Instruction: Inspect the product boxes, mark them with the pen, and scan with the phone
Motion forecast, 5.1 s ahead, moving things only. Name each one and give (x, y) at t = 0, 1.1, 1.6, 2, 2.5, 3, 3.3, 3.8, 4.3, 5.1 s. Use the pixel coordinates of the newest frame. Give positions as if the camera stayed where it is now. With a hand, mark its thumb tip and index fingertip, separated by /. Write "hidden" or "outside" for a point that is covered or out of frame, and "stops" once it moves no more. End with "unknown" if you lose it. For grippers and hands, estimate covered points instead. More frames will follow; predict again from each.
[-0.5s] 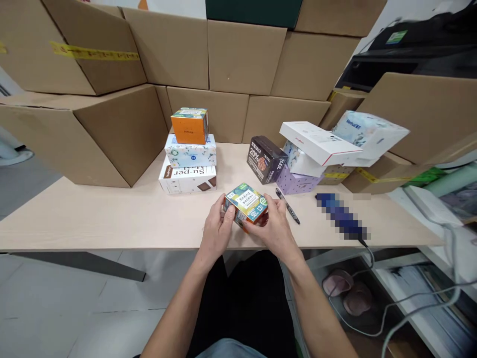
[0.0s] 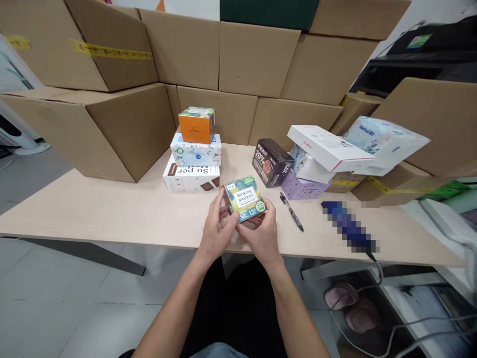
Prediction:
small orange and green Bioking box: (244, 201) (247, 202) (250, 211) (251, 209) (246, 212) (245, 212) (250, 216) stops
black and clear pen: (291, 211) (291, 211) (291, 211) (291, 211) (291, 211) (291, 211) (291, 210) (322, 205) (300, 206) (321, 199)
left hand: (236, 212)/(224, 188) (234, 216)/(234, 197) (234, 216)/(231, 195) (235, 214)/(229, 192) (234, 212)/(223, 196) (253, 235)/(231, 191) (253, 238)/(239, 194) (253, 238)/(250, 204) stops
right hand: (235, 219)/(257, 198) (258, 213)/(254, 203) (264, 213)/(271, 203) unknown

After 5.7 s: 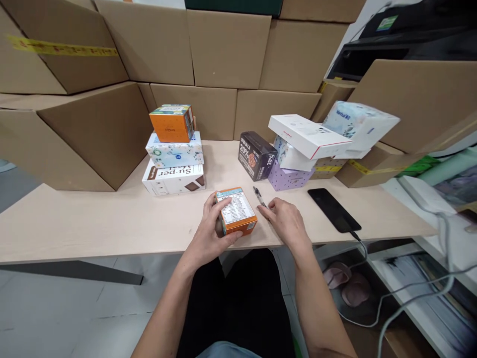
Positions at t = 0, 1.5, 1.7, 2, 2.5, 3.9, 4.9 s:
small orange and green Bioking box: (236, 212) (230, 209) (229, 209) (230, 208) (231, 209) (234, 208) (241, 165)
black smartphone with charging cable: (334, 210) (261, 225) (259, 225) (260, 224) (263, 223) (342, 213) (342, 213)
left hand: (239, 232)/(232, 200) (243, 233)/(231, 200) (244, 233)/(232, 200) (243, 233)/(232, 200) (244, 234)/(231, 200) (241, 232)/(220, 192) (224, 219)/(219, 199)
right hand: (263, 206)/(270, 209) (254, 241)/(273, 216) (252, 240)/(271, 215) (255, 239)/(268, 216) (258, 237)/(270, 217) (231, 227)/(239, 199) (136, 119)/(163, 107)

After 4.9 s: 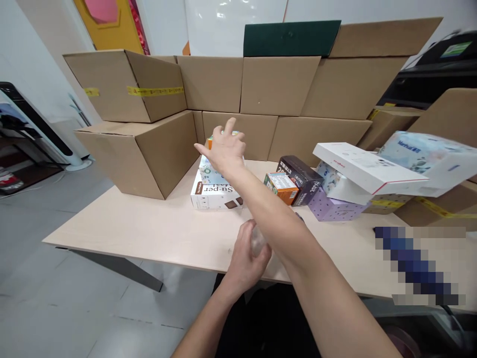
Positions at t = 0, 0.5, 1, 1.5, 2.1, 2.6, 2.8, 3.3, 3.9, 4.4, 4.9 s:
larger orange and green Bioking box: (216, 143) (270, 208) (276, 235) (275, 237) (271, 229) (279, 233) (273, 230) (264, 230) (268, 227) (271, 226) (262, 228)
left hand: (269, 243)/(264, 221) (250, 230)/(243, 215) (257, 228)/(255, 218) (259, 230)/(257, 228) (274, 245)/(267, 231) (279, 251)/(271, 230) (281, 257)/(271, 223) (273, 251)/(269, 226) (276, 259)/(256, 218) (282, 257)/(253, 209) (278, 253)/(248, 211)
right hand: (198, 141)/(219, 131) (275, 217)/(279, 193) (282, 258)/(312, 228) unknown

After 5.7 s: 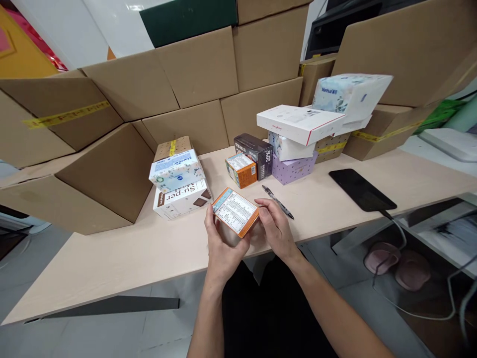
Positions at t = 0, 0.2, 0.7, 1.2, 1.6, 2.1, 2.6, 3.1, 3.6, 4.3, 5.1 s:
black and clear pen: (278, 202) (274, 199) (276, 197) (300, 182) (298, 195) (299, 204) (303, 198) (304, 175) (281, 177) (291, 167) (271, 190)
left hand: (247, 232)/(209, 204) (246, 233)/(216, 204) (246, 235)/(224, 203) (247, 242)/(210, 207) (235, 234)/(217, 200) (230, 238)/(219, 208) (248, 236)/(233, 210) (241, 227)/(242, 209) (241, 227)/(242, 210) (241, 227)/(242, 211) (242, 226)/(222, 201)
right hand: (259, 208)/(255, 203) (269, 201)/(267, 198) (279, 199)/(283, 205) (290, 186)/(296, 186) (280, 199)/(278, 202) (279, 207)/(276, 211) (282, 201)/(280, 203) (282, 177)/(278, 183) (259, 181)/(259, 191) (275, 172)/(270, 183) (305, 189)/(323, 182)

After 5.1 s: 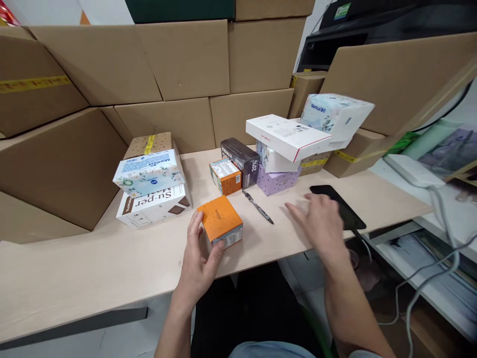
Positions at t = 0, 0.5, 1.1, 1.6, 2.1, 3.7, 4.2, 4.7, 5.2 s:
larger orange and green Bioking box: (221, 223) (228, 223) (225, 223) (217, 227) (206, 228) hidden (206, 231) (220, 227) (220, 226)
black smartphone with charging cable: (339, 207) (329, 193) (287, 207) (251, 220) (233, 228) (227, 228) (229, 228) (305, 208) (320, 204)
right hand: (288, 204)/(305, 198) (322, 203)/(339, 200) (284, 222)/(302, 194) (247, 237)/(262, 206) (233, 242)/(245, 213) (231, 242)/(238, 210) (230, 243)/(241, 208) (295, 221)/(313, 199) (313, 208)/(324, 200)

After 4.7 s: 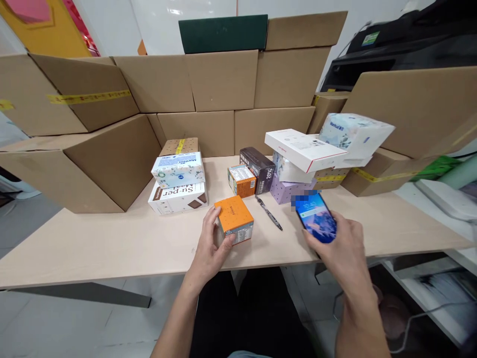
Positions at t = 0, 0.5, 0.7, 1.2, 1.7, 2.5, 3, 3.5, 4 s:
larger orange and green Bioking box: (234, 220) (234, 219) (234, 219) (233, 219) (231, 218) (237, 164) (251, 140) (256, 146) (256, 146)
black smartphone with charging cable: (316, 217) (334, 219) stops
floral Manhua tissue pack: (178, 169) (178, 169) (178, 169) (178, 169) (178, 169) (178, 169) (178, 169) (180, 169) (179, 183)
left hand: (231, 235)/(219, 208) (232, 236)/(220, 208) (232, 236)/(220, 208) (232, 236)/(219, 208) (233, 235)/(218, 210) (214, 225)/(206, 214) (215, 228)/(212, 217) (168, 166)/(150, 160) (165, 204)/(150, 191)
right hand: (305, 229)/(326, 210) (326, 222)/(339, 216) (328, 218)/(337, 215) (326, 215)/(335, 211) (249, 238)/(258, 214) (240, 175)/(249, 153) (247, 146)/(257, 134) (219, 171)/(218, 166) (215, 183)/(216, 182)

